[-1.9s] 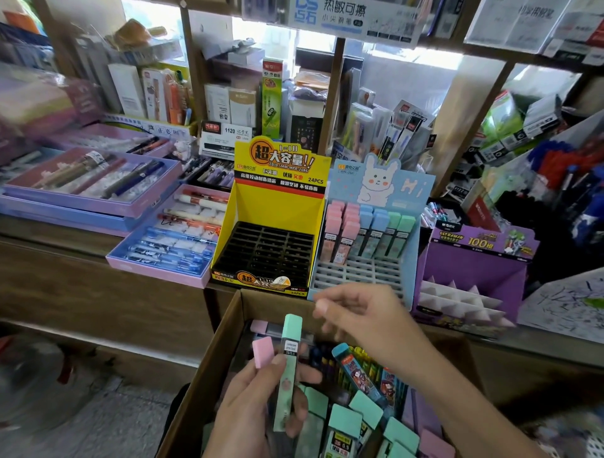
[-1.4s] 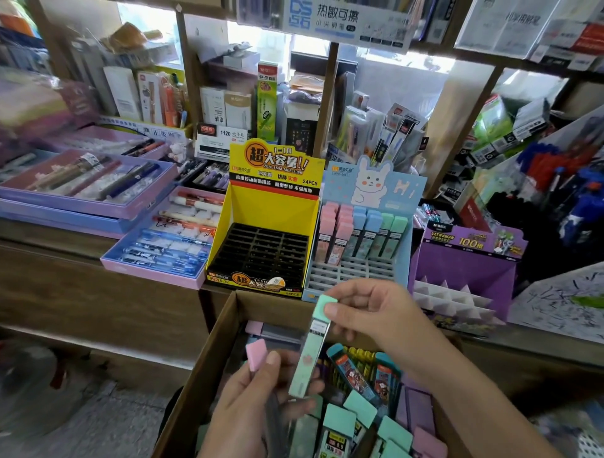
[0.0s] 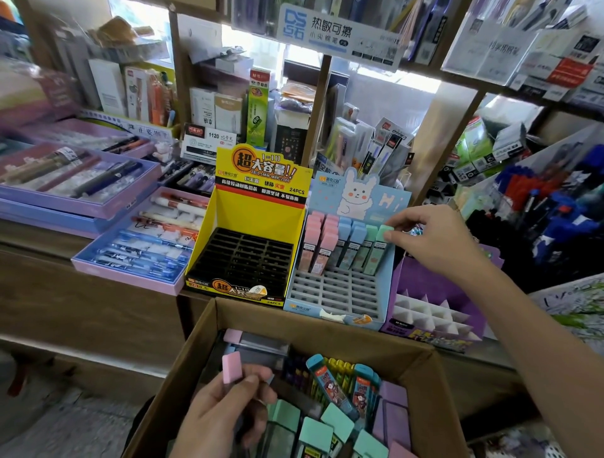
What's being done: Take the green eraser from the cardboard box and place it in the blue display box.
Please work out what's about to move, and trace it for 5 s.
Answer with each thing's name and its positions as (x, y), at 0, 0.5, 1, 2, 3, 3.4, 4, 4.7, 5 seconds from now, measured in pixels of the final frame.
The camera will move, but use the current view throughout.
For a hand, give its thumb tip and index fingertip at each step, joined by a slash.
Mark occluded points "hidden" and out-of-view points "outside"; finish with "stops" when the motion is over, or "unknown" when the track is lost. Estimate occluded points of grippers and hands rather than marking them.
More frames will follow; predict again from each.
pink-capped slim case 1: (233, 373) (232, 373) (232, 372) (278, 338) (318, 250) (323, 260) stops
left hand: (258, 378)/(273, 382) (257, 379)/(272, 380) (257, 375)/(272, 380) (280, 308)/(301, 315) (318, 244)/(323, 239) (318, 254)/(325, 249) (307, 264)/(309, 256) outside outside
right hand: (386, 234)/(386, 228) (374, 236)/(375, 230) (372, 238)/(376, 234) (360, 390)/(354, 374) (358, 399)/(357, 387) (358, 398)/(355, 385) (359, 391)/(353, 381) outside outside

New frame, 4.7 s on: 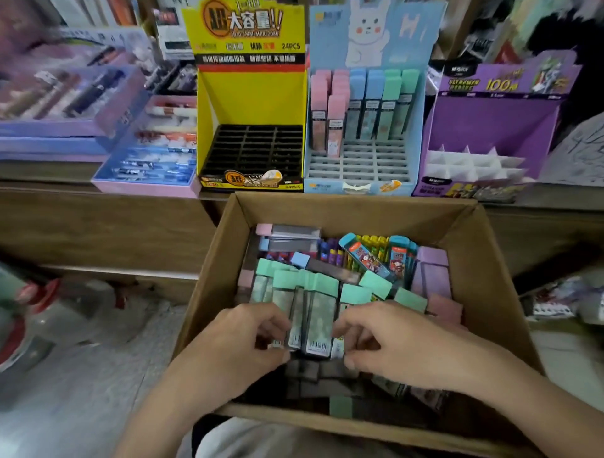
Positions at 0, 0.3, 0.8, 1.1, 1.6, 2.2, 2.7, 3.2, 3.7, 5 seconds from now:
green-capped slim case 2: hidden hidden hidden hidden hidden (373, 355) (348, 337) (346, 295) (334, 279) (394, 147)
green-capped slim case 3: hidden hidden hidden hidden hidden hidden (329, 338) (322, 299) (305, 277) (286, 249)
green-capped slim case 5: hidden hidden hidden hidden hidden hidden (304, 322) (300, 279) (282, 265) (265, 241)
left hand: (290, 353)/(293, 334) (285, 369)/(289, 354) (274, 368)/(295, 346) (278, 371)/(291, 350) (294, 381)/(296, 359) (314, 383)/(311, 371) (344, 353)/(320, 316) (334, 278)/(341, 265) (314, 263)/(329, 253) (295, 236)/(320, 253)
right hand: (341, 356)/(330, 332) (342, 393)/(328, 370) (369, 398)/(358, 372) (370, 417)/(360, 387) (362, 410)/(358, 399) (352, 333)/(346, 336) (329, 358)/(322, 322) (330, 315)/(322, 276) (316, 284)/(309, 268) (411, 118)/(404, 116)

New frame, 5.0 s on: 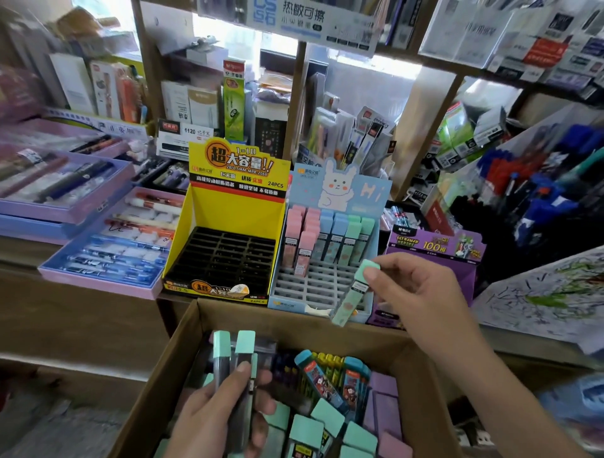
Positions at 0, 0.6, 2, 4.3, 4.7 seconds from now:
green-capped slim case 2: (354, 293) (365, 241) (359, 250) hidden hidden
green-capped slim case 3: (243, 378) (246, 373) (253, 374) (357, 245) (351, 247)
right hand: (368, 271)/(363, 270) (376, 221)/(373, 218) (363, 234)/(357, 230) (370, 225)/(369, 222) (363, 230)/(361, 226)

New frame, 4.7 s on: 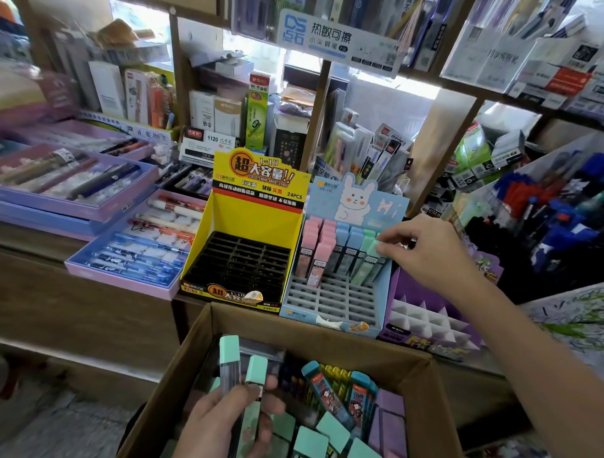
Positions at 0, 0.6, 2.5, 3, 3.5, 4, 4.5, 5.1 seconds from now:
green-capped slim case 4: hidden (256, 400) (382, 262) (381, 265) (377, 268) stops
green-capped slim case 5: hidden (230, 370) hidden hidden (239, 373) (249, 385) (306, 337) (370, 265)
right hand: (378, 246)/(377, 241) (374, 246)/(373, 247) (392, 245)/(391, 240) (390, 250)/(388, 240) (386, 251)/(386, 250) (386, 306)/(377, 295) (353, 436)/(349, 408) (366, 442)/(365, 426)

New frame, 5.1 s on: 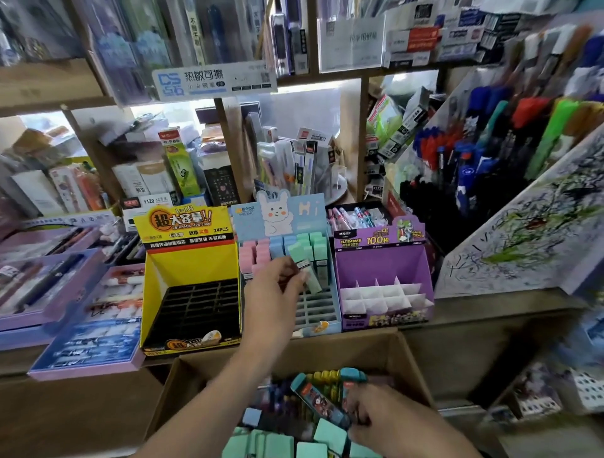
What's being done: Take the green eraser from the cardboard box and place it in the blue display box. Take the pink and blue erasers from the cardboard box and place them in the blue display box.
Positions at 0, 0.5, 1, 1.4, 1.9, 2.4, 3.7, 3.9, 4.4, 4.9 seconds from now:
left hand: (305, 271)/(307, 274) (321, 267)/(319, 269) (319, 272)/(319, 277) (319, 274)/(319, 278) (271, 343)/(274, 336) outside outside outside outside outside
right hand: (344, 436)/(344, 421) (348, 409)/(345, 393) (348, 405)/(344, 390) (346, 413)/(339, 392) (332, 417)/(329, 410) outside outside outside outside outside

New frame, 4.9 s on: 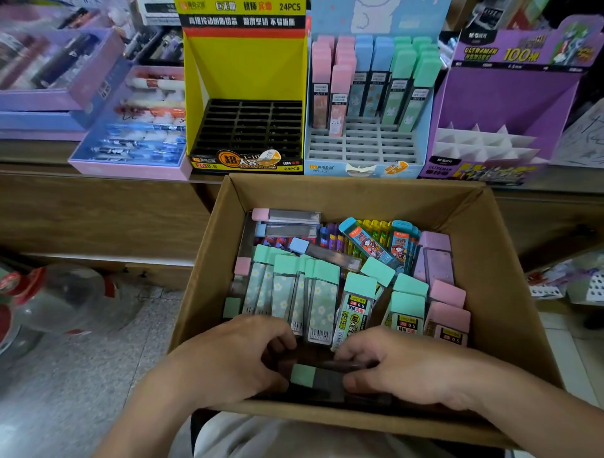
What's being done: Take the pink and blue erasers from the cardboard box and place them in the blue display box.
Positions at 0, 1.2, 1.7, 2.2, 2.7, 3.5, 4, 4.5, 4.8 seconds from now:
bunch of green-capped slim cases: (326, 381) (339, 281) (316, 245) (287, 213) (273, 204) (269, 203) stops
pink-capped slim case 2: (330, 363) (324, 240) (340, 236) (368, 196) (363, 178) (350, 108) (318, 69) (318, 83) (315, 77)
left hand: (292, 382)/(302, 344) (321, 276)/(323, 263) (329, 238)/(344, 230) (300, 197)/(312, 199) (286, 184)/(305, 198) (274, 180)/(299, 195) stops
right hand: (340, 382)/(330, 376) (357, 293)/(336, 275) (343, 249)/(330, 242) (371, 212)/(357, 195) (362, 207)/(354, 177) (357, 83)/(351, 94) (330, 48)/(326, 40) (334, 53)/(328, 42) (331, 50)/(323, 33)

